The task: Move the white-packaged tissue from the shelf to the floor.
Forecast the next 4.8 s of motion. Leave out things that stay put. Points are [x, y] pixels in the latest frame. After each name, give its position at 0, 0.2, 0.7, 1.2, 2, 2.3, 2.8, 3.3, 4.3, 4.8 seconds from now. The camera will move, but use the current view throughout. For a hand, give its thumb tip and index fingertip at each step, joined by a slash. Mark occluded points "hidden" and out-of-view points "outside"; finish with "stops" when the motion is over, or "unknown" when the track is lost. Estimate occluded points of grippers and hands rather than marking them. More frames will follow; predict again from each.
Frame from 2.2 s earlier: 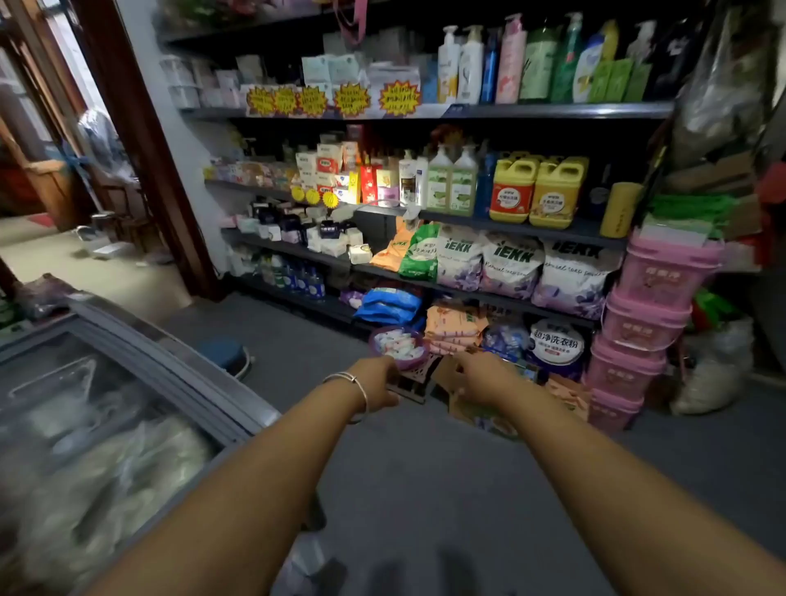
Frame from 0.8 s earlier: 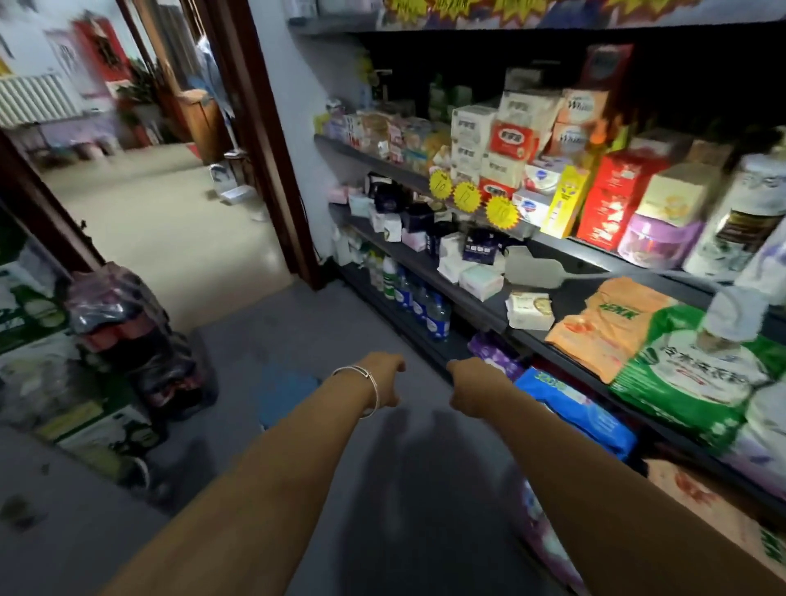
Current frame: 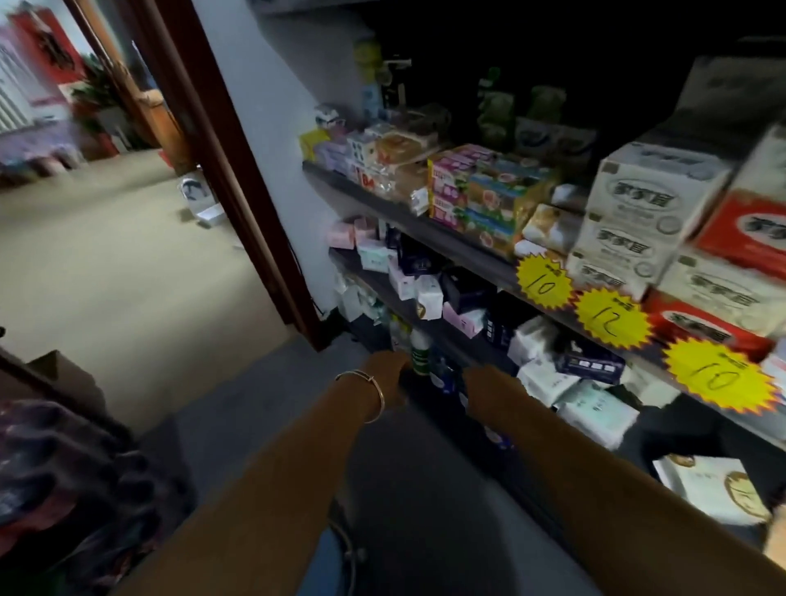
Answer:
white tissue pack with brown cartoon: [429, 297] [429, 297] [429, 297] [429, 297] [423, 302] [418, 302] [412, 323] [451, 391] [483, 401] [459, 409]
white tissue pack with brown cartoon: [532, 340] [532, 340] [532, 340] [532, 340] [532, 340] [532, 340] [532, 340] [532, 340] [514, 358] [470, 359]
left hand: [408, 396]/[409, 361] [388, 342]/[394, 317] [395, 287]/[402, 274] [394, 272]/[407, 265] [402, 303]/[416, 294] [397, 300]/[405, 290] [402, 312]/[411, 300] [454, 363]/[465, 352] [542, 355]/[540, 319] [479, 356]/[483, 316]
right hand: [470, 398]/[468, 385] [444, 355]/[439, 341] [432, 293]/[437, 286] [411, 276]/[424, 272] [411, 295]/[433, 283] [413, 297]/[425, 293] [411, 320]/[429, 311] [456, 390]/[484, 375] [507, 404]/[524, 392] [485, 408]/[515, 397]

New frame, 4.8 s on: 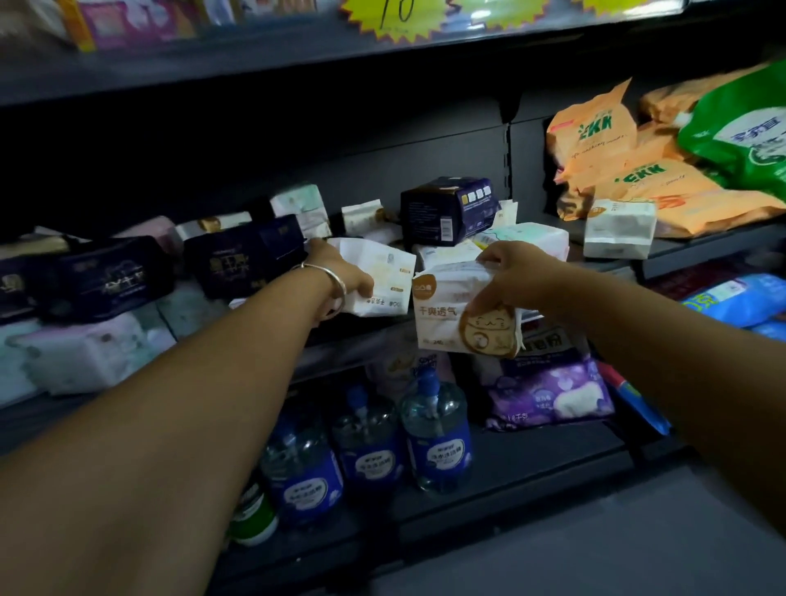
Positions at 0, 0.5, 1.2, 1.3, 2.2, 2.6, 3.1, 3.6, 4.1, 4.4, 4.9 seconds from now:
white tissue pack with brown cartoon: [465, 312] [468, 422] [470, 572] [465, 579] [453, 594] [463, 581] stops
white tissue pack with brown cartoon: [372, 278] [336, 418] [397, 582] [397, 586] [400, 594] [395, 589] stops
white tissue pack with brown cartoon: [447, 254] [447, 254] [447, 254] [447, 254] [447, 254] [447, 254] [447, 254] [471, 256] [447, 265] [458, 266] [545, 207]
left hand: [370, 290]/[317, 247] [328, 452]/[313, 378] outside/[369, 560] outside/[370, 567] outside/[378, 576] [396, 514]/[402, 490] [437, 342]/[430, 320] [495, 248]/[458, 234] [475, 267]/[422, 246] [466, 274]/[439, 230] [549, 214]/[522, 168]
right hand: [469, 313]/[472, 269] [475, 437]/[458, 373] [474, 555]/[461, 530] [472, 568]/[459, 538] [470, 594]/[452, 551] [457, 499]/[443, 475] [485, 337]/[475, 316] [547, 261]/[542, 251] [536, 270]/[530, 259] [539, 260]/[536, 250] [599, 232]/[620, 221]

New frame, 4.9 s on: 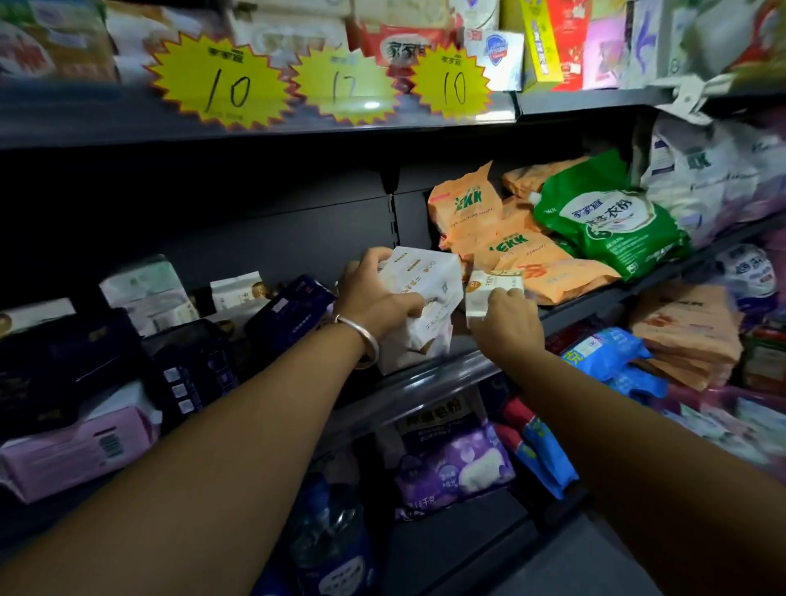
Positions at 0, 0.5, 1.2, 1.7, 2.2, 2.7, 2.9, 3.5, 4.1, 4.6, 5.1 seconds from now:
white tissue pack with brown cartoon: [420, 292] [433, 278] [406, 359] outside outside outside outside outside outside stops
white tissue pack with brown cartoon: [494, 292] [491, 284] [479, 322] outside outside outside outside outside outside stops
left hand: [422, 305]/[395, 254] [441, 271]/[411, 243] [403, 371]/[381, 296] outside outside outside outside outside outside outside [83, 576]/[104, 532]
right hand: [476, 313]/[493, 300] [463, 299]/[503, 274] [463, 342]/[513, 311] outside outside outside outside outside outside outside [160, 530]/[166, 486]

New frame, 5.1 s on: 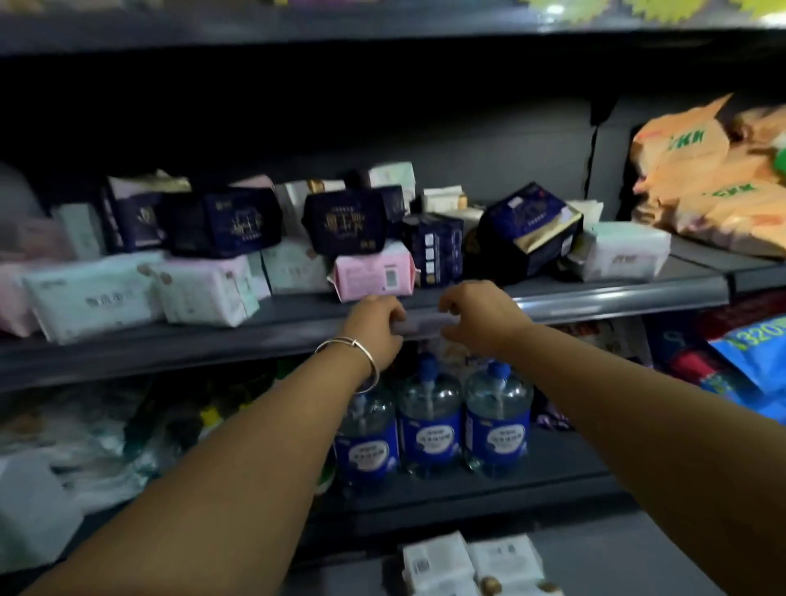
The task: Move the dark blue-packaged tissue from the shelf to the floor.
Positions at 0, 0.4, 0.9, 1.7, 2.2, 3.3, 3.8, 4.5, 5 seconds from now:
dark blue tissue pack: [528, 232] [528, 232] [512, 223] [495, 235] [533, 203] [652, 542] [608, 557] [604, 547] [604, 547]
dark blue tissue pack: [434, 249] [434, 249] [452, 249] [442, 265] [462, 239] [588, 478] [587, 471] [629, 498] outside
left hand: [396, 338]/[402, 319] [376, 276]/[382, 250] [469, 243]/[461, 202] [462, 241]/[435, 205] [493, 211]/[464, 174] [612, 472]/[600, 433] [600, 477]/[598, 439] [631, 510]/[639, 467] outside/[681, 572]
right hand: [442, 325]/[439, 303] [425, 273]/[432, 265] [490, 250]/[532, 188] [481, 244]/[523, 185] [514, 222]/[578, 156] [630, 537]/[687, 532] outside/[646, 590] outside outside

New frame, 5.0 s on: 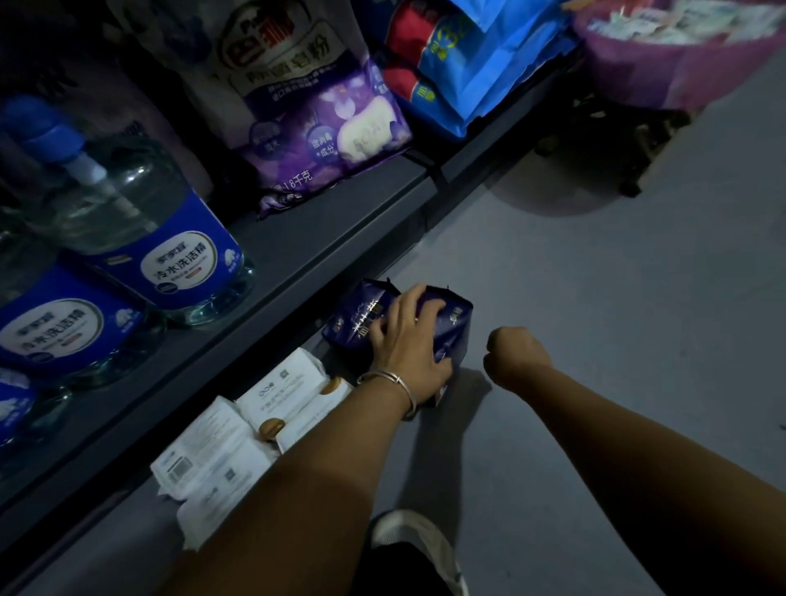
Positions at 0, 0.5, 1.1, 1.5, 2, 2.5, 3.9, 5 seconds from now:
dark blue tissue pack: [442, 338] [410, 356] stops
dark blue tissue pack: hidden hidden hidden hidden hidden hidden [611, 276] [471, 376]
dark blue tissue pack: hidden hidden hidden hidden hidden hidden [323, 100] [386, 282]
left hand: [444, 355]/[439, 297] [383, 330]/[371, 283] unknown
right hand: [496, 352]/[494, 348] [428, 309]/[427, 298] outside unknown

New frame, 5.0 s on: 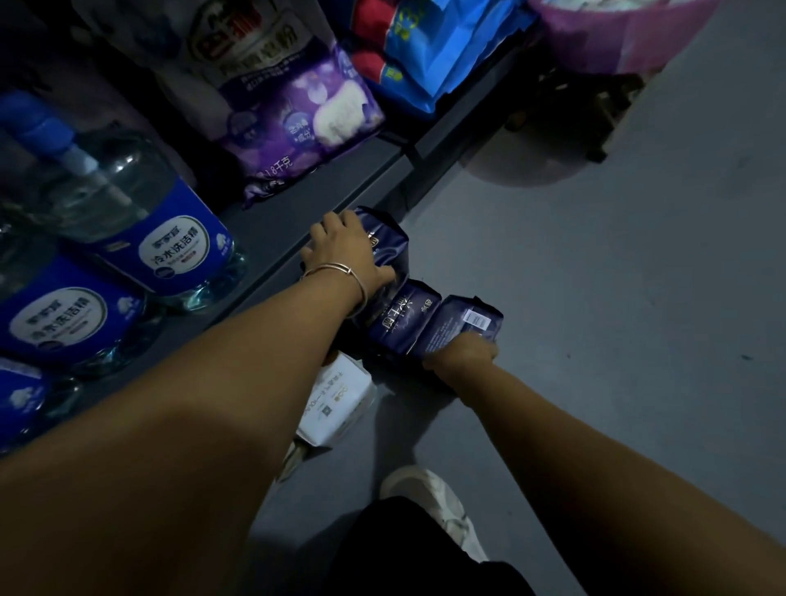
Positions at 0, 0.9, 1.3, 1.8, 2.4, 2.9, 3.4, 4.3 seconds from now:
dark blue tissue pack: [457, 332] [416, 369] hidden hidden hidden hidden hidden hidden
left hand: [389, 268]/[347, 215] [208, 225]/[194, 181] unknown
right hand: [416, 354]/[454, 348] [278, 208]/[279, 190] unknown

